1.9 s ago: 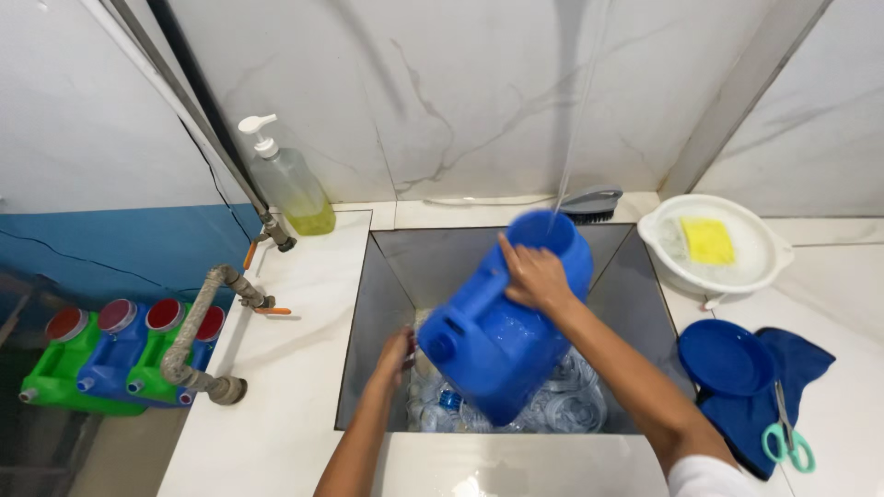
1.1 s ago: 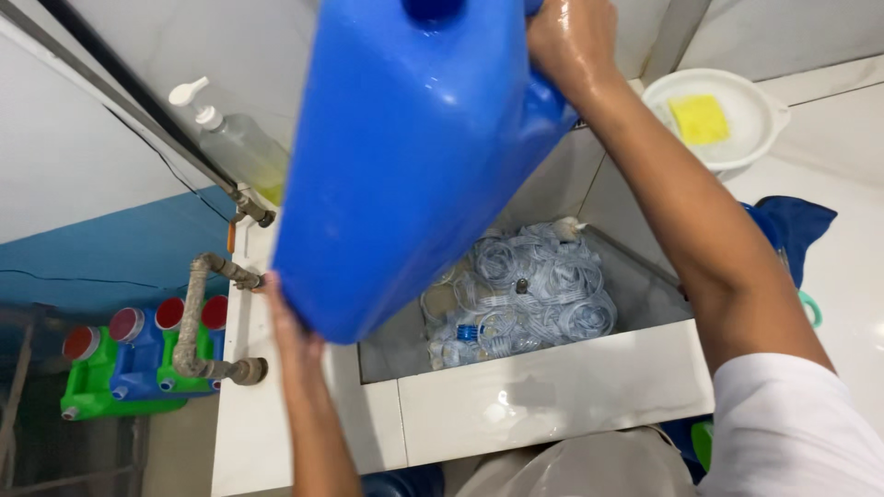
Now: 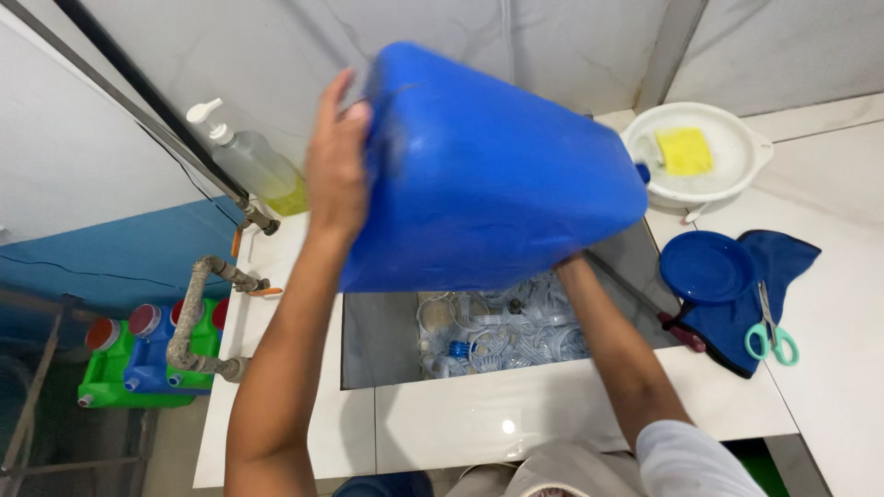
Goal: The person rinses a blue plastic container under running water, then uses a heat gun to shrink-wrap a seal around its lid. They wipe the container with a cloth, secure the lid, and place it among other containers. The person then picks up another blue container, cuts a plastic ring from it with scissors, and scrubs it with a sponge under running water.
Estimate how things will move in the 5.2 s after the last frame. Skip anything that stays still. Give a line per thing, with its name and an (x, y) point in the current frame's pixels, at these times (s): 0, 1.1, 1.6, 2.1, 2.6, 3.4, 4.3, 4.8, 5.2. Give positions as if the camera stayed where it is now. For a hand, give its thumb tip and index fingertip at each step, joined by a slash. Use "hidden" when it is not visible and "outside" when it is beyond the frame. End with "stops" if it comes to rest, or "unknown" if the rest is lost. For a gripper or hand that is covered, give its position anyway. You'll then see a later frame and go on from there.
large blue plastic container: (490, 179) (465, 264) (477, 250) (457, 263) (370, 252) (373, 241) (445, 260) (460, 249) (361, 209)
left hand: (353, 110)/(344, 73) (448, 246)/(435, 228) (472, 206)/(465, 194) (420, 258)/(414, 255) (335, 271)/(323, 273) (335, 243)/(324, 261) (419, 253)/(406, 248) (388, 235)/(389, 233) (222, 284)/(222, 277)
right hand: (520, 184)/(516, 173) (452, 229)/(454, 217) (460, 149)/(453, 157) (467, 150)/(464, 161) (460, 199)/(460, 203) (458, 203)/(455, 220) (451, 144)/(446, 152) (448, 214)/(453, 183) (392, 139)/(407, 100)

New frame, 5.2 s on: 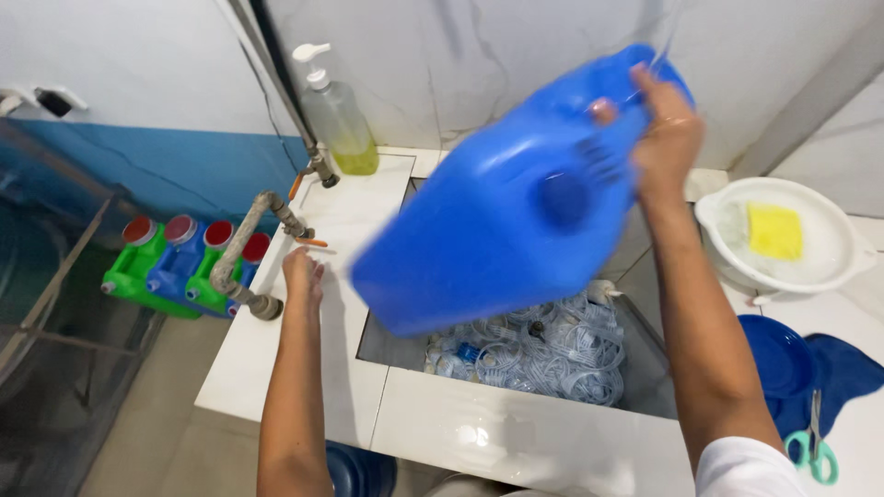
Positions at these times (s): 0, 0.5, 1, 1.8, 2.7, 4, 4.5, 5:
large blue plastic container: (518, 204) (538, 202) (612, 240) (628, 245) (545, 234) (523, 264) outside outside
orange valve lever: (312, 242) (303, 242) (271, 236) (266, 236) (292, 261) stops
left hand: (308, 241)/(309, 233) (286, 218)/(288, 220) (248, 223)/(256, 220) (272, 251)/(260, 234) (367, 277)/(398, 228) (413, 327)/(412, 253) (706, 471)/(674, 335) outside
right hand: (596, 135)/(629, 94) (563, 256)/(552, 246) (551, 284)/(543, 271) (555, 275)/(547, 261) (554, 268)/(544, 256) (621, 401)/(622, 378) outside unknown

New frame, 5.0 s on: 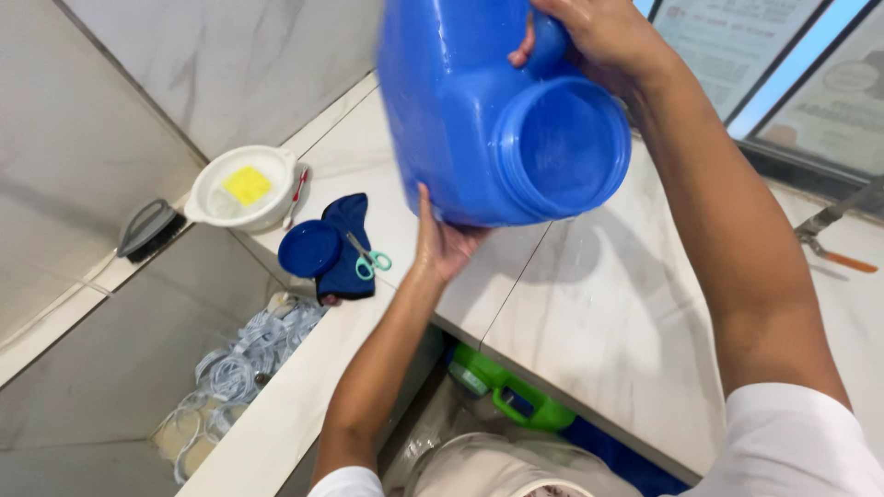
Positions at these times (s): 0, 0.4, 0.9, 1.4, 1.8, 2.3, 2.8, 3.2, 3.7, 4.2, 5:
large blue plastic container: (483, 110) (551, 114) (570, 104) (490, 133) stops
round blue lid: (309, 248) (309, 248) (309, 248) (311, 238) (276, 227) (130, 254) (191, 293) (306, 247) (663, 308) (681, 322) (786, 343)
left hand: (414, 186)/(465, 195) (509, 232)/(513, 253) (547, 248)/(489, 217) (358, 236)/(347, 220) (273, 258)/(275, 252) (122, 274)/(126, 273) (153, 271)/(154, 274) (272, 253)/(274, 254) (691, 321)/(690, 322) (736, 321)/(734, 326) (808, 311)/(822, 325)
right hand: outside/(524, 30) outside (609, 117)/(585, 120) (638, 202)/(637, 193) (383, 281)/(377, 263) (290, 291)/(279, 273) (330, 306)/(322, 290) (516, 318)/(513, 304) outside outside outside

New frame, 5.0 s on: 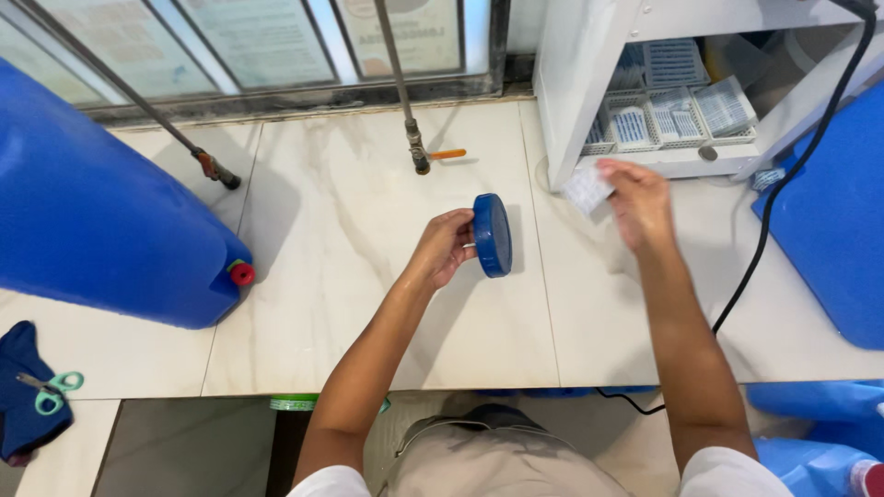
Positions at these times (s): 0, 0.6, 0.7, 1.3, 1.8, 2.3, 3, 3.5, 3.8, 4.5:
round blue lid: (492, 235) (442, 246) (436, 241) (435, 211) (447, 210) (464, 207) (459, 181) (426, 159) (381, 153) (336, 171)
large printed shrink seal band: (587, 189) (454, 218) (447, 215) (413, 213) (434, 211) (448, 208) (462, 178) (431, 156) (384, 151) (336, 167)
red and black heat gun: hidden hidden hidden hidden hidden hidden outside (672, 16) (675, 63) (504, 240)
left hand: (467, 212)/(481, 218) (439, 204)/(451, 210) (435, 207)/(445, 210) (394, 207)/(406, 206) (419, 208)/(433, 209) (437, 209)/(450, 202) (452, 166)/(464, 164) (416, 145)/(427, 141) (366, 144)/(374, 137) (309, 165)/(313, 154)
right hand: (615, 165)/(608, 159) (469, 222)/(459, 205) (467, 217)/(457, 204) (474, 211)/(461, 181) (464, 197)/(455, 181) (475, 193)/(462, 178) outside outside (639, 129)/(628, 113) (490, 285)/(487, 273)

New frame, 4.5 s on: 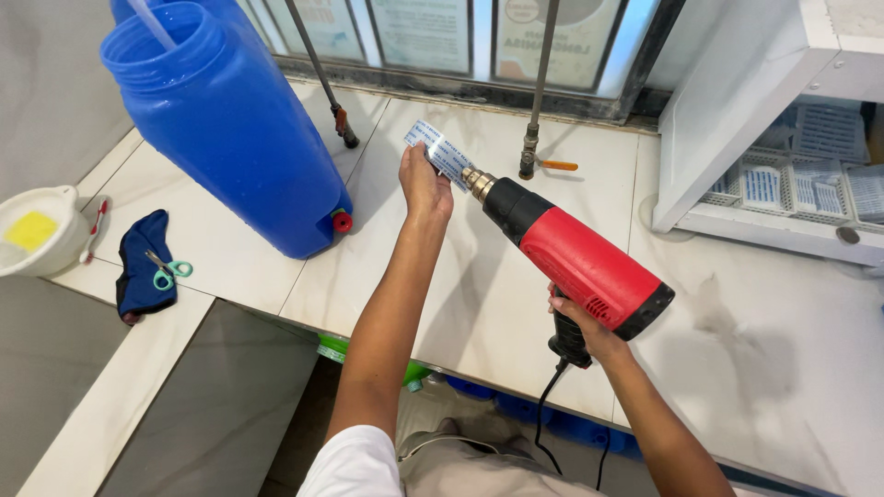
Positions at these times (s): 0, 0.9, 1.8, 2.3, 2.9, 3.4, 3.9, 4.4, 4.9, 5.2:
round blue lid: (439, 156) (451, 149) (468, 169) (478, 167) (461, 160) (460, 143) (467, 132) (490, 130) (519, 122) (508, 142)
large printed shrink seal band: (441, 152) (448, 160) (435, 169) (452, 165) (461, 156) (462, 127) (472, 115) (495, 120) (565, 119) (556, 134)
red and black heat gun: (580, 262) (604, 276) (639, 235) (632, 221) (622, 244) (634, 252) (619, 275) (674, 289) (731, 273) (717, 256)
left hand: (418, 144)/(424, 136) (405, 140)/(419, 135) (425, 152)/(436, 154) (442, 150)/(453, 155) (429, 146)/(450, 140) (427, 138)/(455, 127) (429, 125)/(462, 108) (501, 117)/(497, 112) (522, 183)/(542, 166) (499, 199)/(521, 182)
right hand: (554, 301)/(554, 289) (580, 316)/(576, 301) (628, 277)/(607, 273) (622, 267)/(600, 262) (599, 291)/(594, 273) (603, 297)/(611, 280) (596, 318)/(612, 296) (630, 328)/(638, 315) (679, 321)/(676, 301) (667, 303)/(664, 282)

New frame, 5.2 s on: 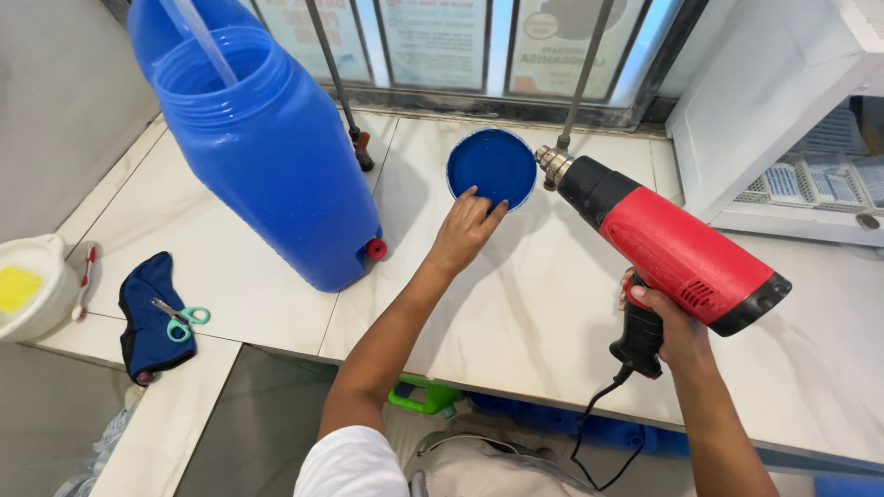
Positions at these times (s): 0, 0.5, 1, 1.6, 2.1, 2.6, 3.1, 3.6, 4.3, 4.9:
round blue lid: (492, 170) (476, 187) (435, 214) (418, 235) stops
large printed shrink seal band: (530, 160) (479, 184) (448, 217) (429, 256) (429, 256) (429, 256) (429, 256) (429, 256) (429, 256) hidden
red and black heat gun: (670, 253) (659, 237) (629, 258) outside outside (770, 222) (550, 233) (542, 245) (526, 245) (478, 248)
small printed shrink seal: hidden hidden hidden hidden (793, 170) (567, 224) (366, 271) (373, 250) (380, 238) (381, 244)
left hand: (488, 218)/(506, 203) (460, 224)/(461, 209) (436, 245)/(434, 228) (765, 227)/(770, 220) (778, 183)/(797, 158) (564, 225)/(557, 221) (377, 275)/(370, 290) (388, 258)/(379, 249) (396, 251)/(392, 241) (362, 240)/(369, 232)
right hand: (636, 294)/(632, 277) (643, 283)/(625, 273) (624, 295)/(601, 280) outside outside (768, 272)/(725, 239) (557, 275)/(527, 254) (540, 284)/(519, 265) (524, 285)/(512, 274) (479, 280)/(476, 279)

